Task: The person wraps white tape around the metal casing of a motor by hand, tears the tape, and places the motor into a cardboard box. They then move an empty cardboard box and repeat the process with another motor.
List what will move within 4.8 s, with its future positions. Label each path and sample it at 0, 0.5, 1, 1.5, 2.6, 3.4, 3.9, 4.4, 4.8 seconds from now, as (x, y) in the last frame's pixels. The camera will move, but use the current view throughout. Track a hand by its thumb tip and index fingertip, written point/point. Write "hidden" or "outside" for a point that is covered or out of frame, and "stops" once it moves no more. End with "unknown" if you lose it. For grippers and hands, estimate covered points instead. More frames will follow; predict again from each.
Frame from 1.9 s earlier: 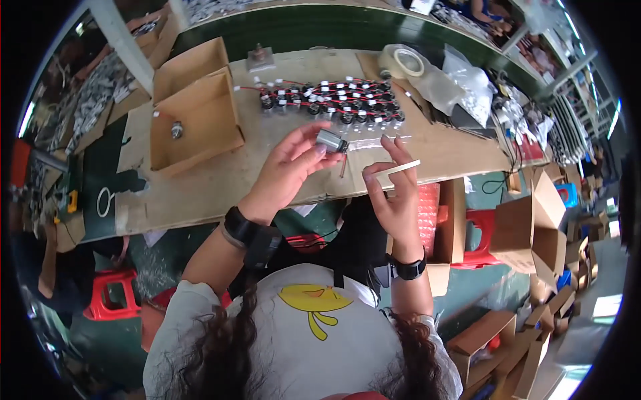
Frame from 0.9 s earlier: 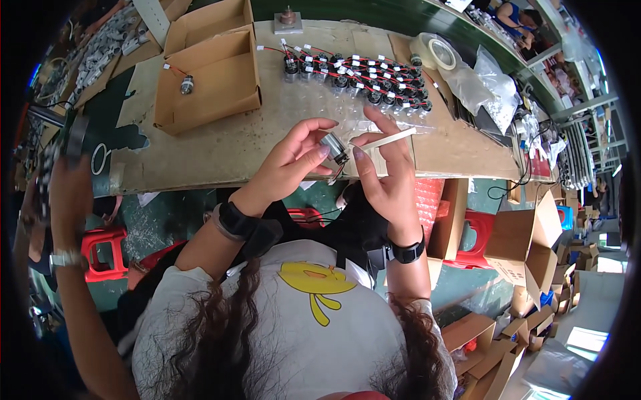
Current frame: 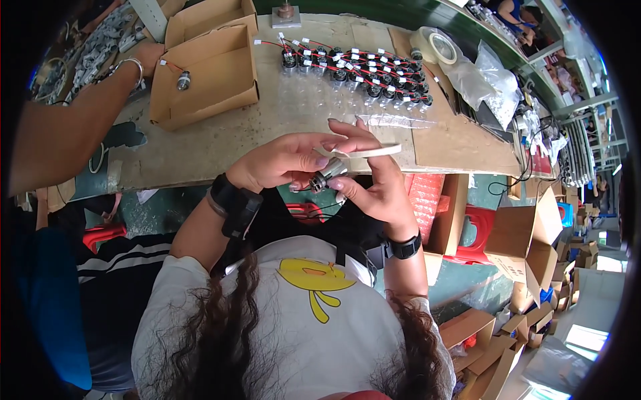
small metal motor with red wires: (329, 174) (318, 178) (370, 130) (345, 149) (336, 157) (327, 152) (324, 159) stops
thin roll of white tape: (367, 151) (368, 156) (412, 144) (386, 179) (390, 158) (381, 160) (374, 162) (376, 160) (386, 167)
left hand: (324, 164)/(345, 149) (307, 154)/(337, 165) (319, 147)/(344, 163) (322, 149)/(348, 156) (336, 170)/(348, 146) (333, 170)/(335, 139) (329, 172)/(331, 145) stops
right hand: (332, 184)/(336, 153) (326, 188)/(336, 156) (365, 138)/(390, 124) (342, 167)/(360, 158) (363, 169)/(364, 160) (352, 168)/(351, 160) (349, 171)/(350, 161) (345, 166)/(346, 161) (352, 159)/(352, 157)

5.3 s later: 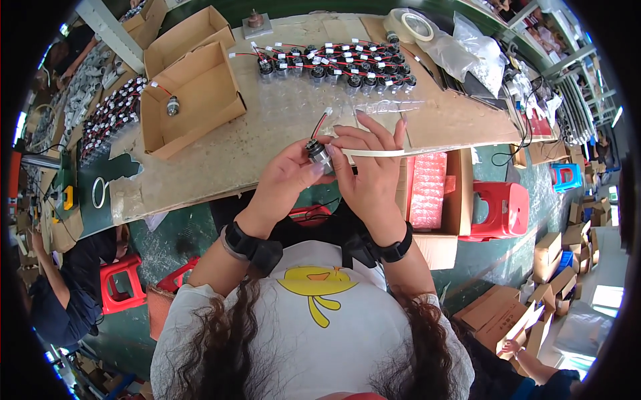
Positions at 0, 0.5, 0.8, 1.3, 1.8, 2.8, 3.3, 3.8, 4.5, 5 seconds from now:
small metal motor with red wires: (319, 155) (313, 156) (315, 154) (312, 151) (314, 156) (309, 153) (312, 155) (303, 151) stops
thin roll of white tape: (373, 153) (363, 141) (367, 146) (366, 147) (363, 147) (359, 147) (373, 146) (362, 136) (357, 137) (373, 136)
left hand: (319, 163)/(328, 140) (318, 161)/(323, 139) (320, 165)/(320, 136) (319, 161)/(317, 134) (318, 167)/(315, 139) (316, 163)/(313, 139) (311, 165)/(312, 138) (306, 160)/(307, 135) (305, 154)/(309, 133) (302, 159)/(304, 135)

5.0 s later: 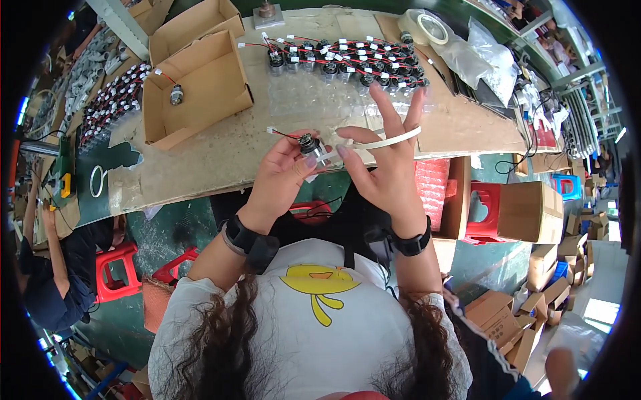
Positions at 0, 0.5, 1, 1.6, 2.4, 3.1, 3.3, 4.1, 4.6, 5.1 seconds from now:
thin roll of white tape: (386, 139) (379, 142) (377, 142) (376, 144) (374, 146) (377, 141) (374, 142) (369, 149) stops
left hand: (310, 158)/(313, 133) (312, 171)/(313, 141) (313, 169)/(314, 136) (312, 161)/(313, 133) (312, 163)/(317, 134) (311, 156)/(314, 131) (315, 155)/(318, 129) (319, 163)/(317, 129) (318, 171)/(313, 131) (317, 172)/(312, 131)
right hand: (351, 145)/(349, 137) (338, 153)/(340, 147) (338, 154)/(337, 151) (341, 149)/(337, 142) (338, 152)/(337, 143) (346, 143)/(347, 133) (341, 140)/(343, 133) (334, 149)/(333, 140) (339, 158)/(334, 143) (338, 160)/(335, 145)

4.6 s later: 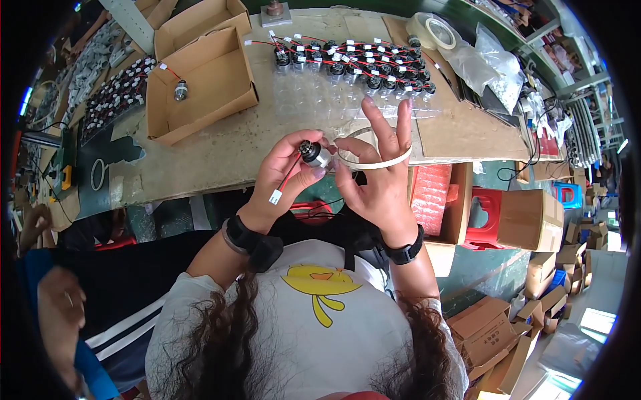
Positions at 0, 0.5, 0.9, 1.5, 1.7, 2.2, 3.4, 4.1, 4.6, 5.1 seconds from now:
small metal motor with red wires: (314, 155) (315, 153) (314, 153) (317, 153) (315, 155) (317, 152) (318, 151) (302, 137) (298, 132) (225, 105)
thin roll of white tape: (374, 149) (376, 152) (373, 155) (379, 153) (381, 153) (379, 156) (376, 156) (395, 150) (390, 167) (397, 174)
left hand: (321, 173)/(318, 133) (320, 174)/(316, 133) (321, 174)/(319, 136) (324, 176)/(321, 133) (319, 179)/(319, 134) (324, 173)/(326, 135) (326, 168)/(327, 134) (298, 149)/(313, 115) (290, 138)/(311, 106) (243, 112)/(239, 89)
right hand: (343, 160)/(339, 146) (342, 163)/(340, 148) (341, 169)/(339, 147) (342, 160)/(339, 148) (341, 167)/(340, 153) (343, 170)/(339, 158) (343, 164)/(341, 162) (368, 146)/(370, 141) (364, 166)/(366, 160) (373, 173)/(374, 169)

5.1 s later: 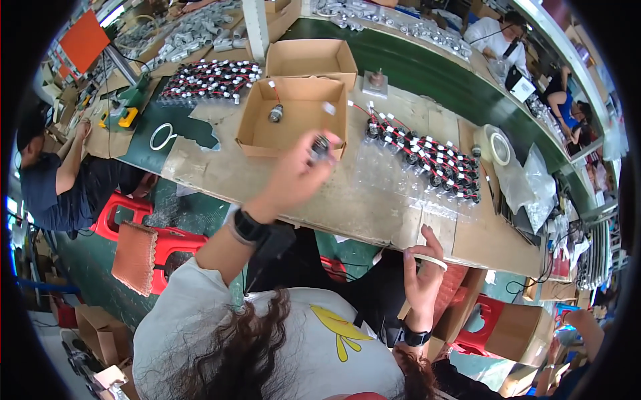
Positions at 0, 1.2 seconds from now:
small metal motor with red wires: (319, 150) (294, 117)
left hand: (330, 163)/(334, 142) (426, 174)/(432, 164)

